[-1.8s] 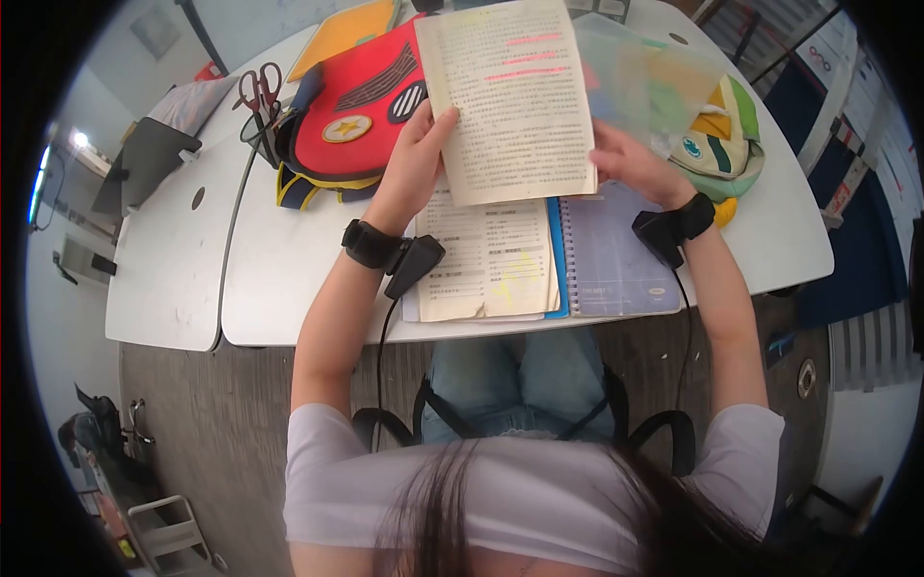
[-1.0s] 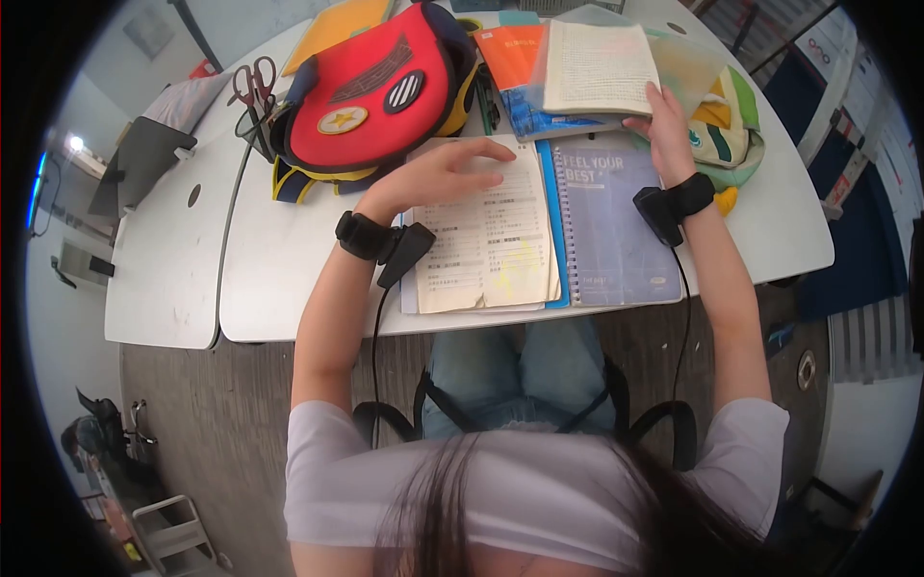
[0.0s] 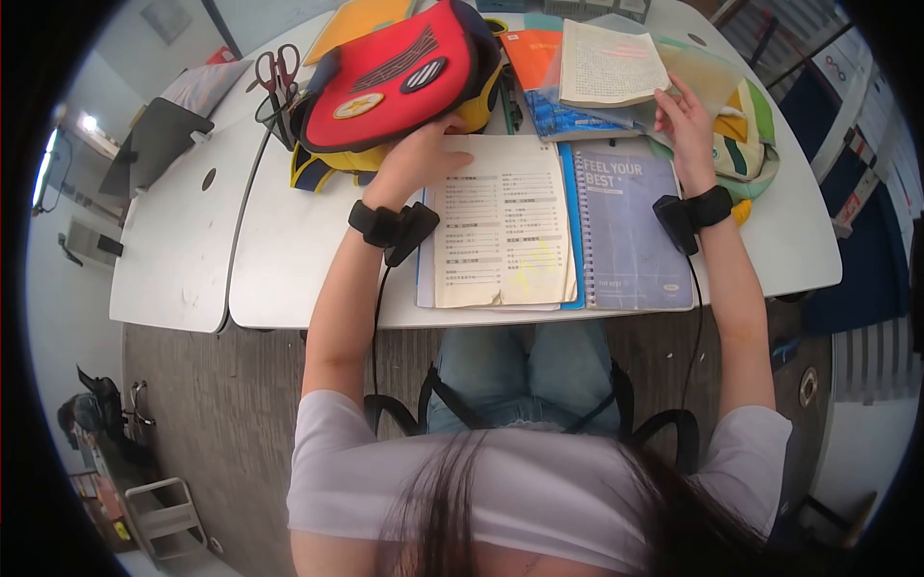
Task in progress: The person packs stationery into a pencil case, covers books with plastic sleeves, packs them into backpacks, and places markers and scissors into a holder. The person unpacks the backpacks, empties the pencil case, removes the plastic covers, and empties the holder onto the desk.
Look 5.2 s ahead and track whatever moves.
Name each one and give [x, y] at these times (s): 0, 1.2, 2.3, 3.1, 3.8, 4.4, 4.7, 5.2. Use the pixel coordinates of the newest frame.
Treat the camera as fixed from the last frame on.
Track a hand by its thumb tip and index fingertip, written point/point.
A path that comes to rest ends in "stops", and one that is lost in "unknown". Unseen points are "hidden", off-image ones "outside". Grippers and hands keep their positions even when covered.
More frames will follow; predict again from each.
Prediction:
black mesh pen holder: [279, 120] [279, 120] [257, 160] [332, 208] [264, 192] [262, 160] stops
bunch of pens and red scissors: [279, 82] [279, 82] [245, 114] [347, 175] [392, 157] [350, 205] [335, 199] [328, 215]
left hand: [466, 159]/[461, 129] [366, 72]/[373, 56] [262, 149]/[245, 155] [349, 217]/[319, 209] [271, 196]/[250, 204] [263, 161]/[249, 153] [289, 210]/[275, 200] [332, 241]/[319, 224]
right hand: [656, 92]/[664, 74] [603, 143]/[588, 145] [582, 141]/[571, 140] [371, 161]/[354, 146] [431, 143]/[429, 138] [383, 209]/[386, 205] [364, 208]/[367, 202] [342, 230]/[354, 203]

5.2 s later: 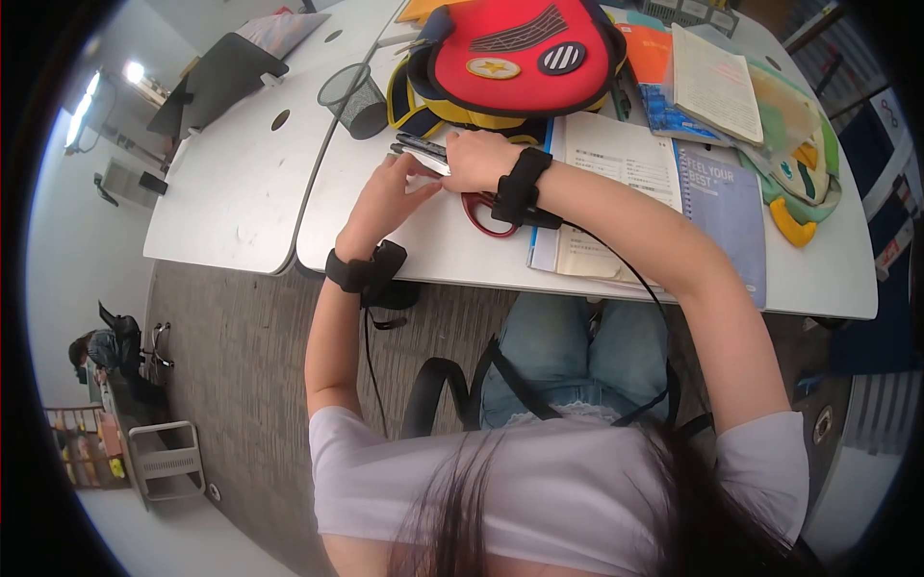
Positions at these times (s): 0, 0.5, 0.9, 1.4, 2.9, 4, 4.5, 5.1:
bunch of pens and red scissors: [439, 163] [452, 177] [455, 182] [466, 164] [450, 152] stops
worn booklet with contents page: [616, 177] [616, 177] [616, 177] [616, 177] [616, 177] [632, 224] [623, 200] [625, 208]
left hand: [436, 191]/[423, 172] [443, 209]/[439, 171] [445, 200]/[450, 159] [452, 162]/[452, 130] [584, 135]/[576, 113] [613, 133]/[607, 117] [612, 99]/[616, 94] [604, 133]/[616, 105]
right hand: [449, 181]/[463, 157] [507, 167]/[503, 150] [677, 117]/[667, 114] [720, 125]/[705, 125] [698, 157]/[687, 152] [699, 170]/[686, 154] [699, 163]/[686, 149] [701, 161]/[688, 151]

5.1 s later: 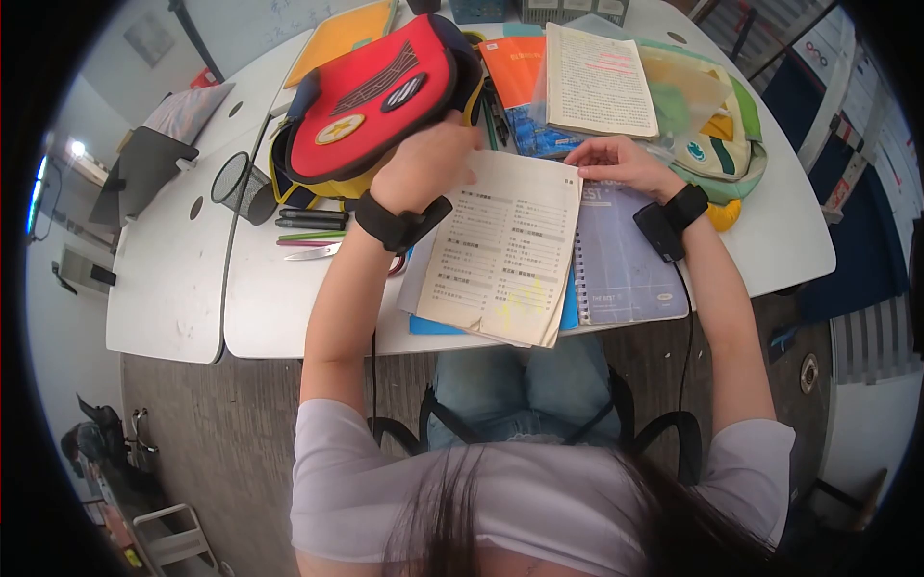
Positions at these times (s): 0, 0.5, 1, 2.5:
left hand: [466, 176]/[475, 141] [481, 203]/[494, 158] [477, 208]/[488, 161] [483, 204]/[499, 164]

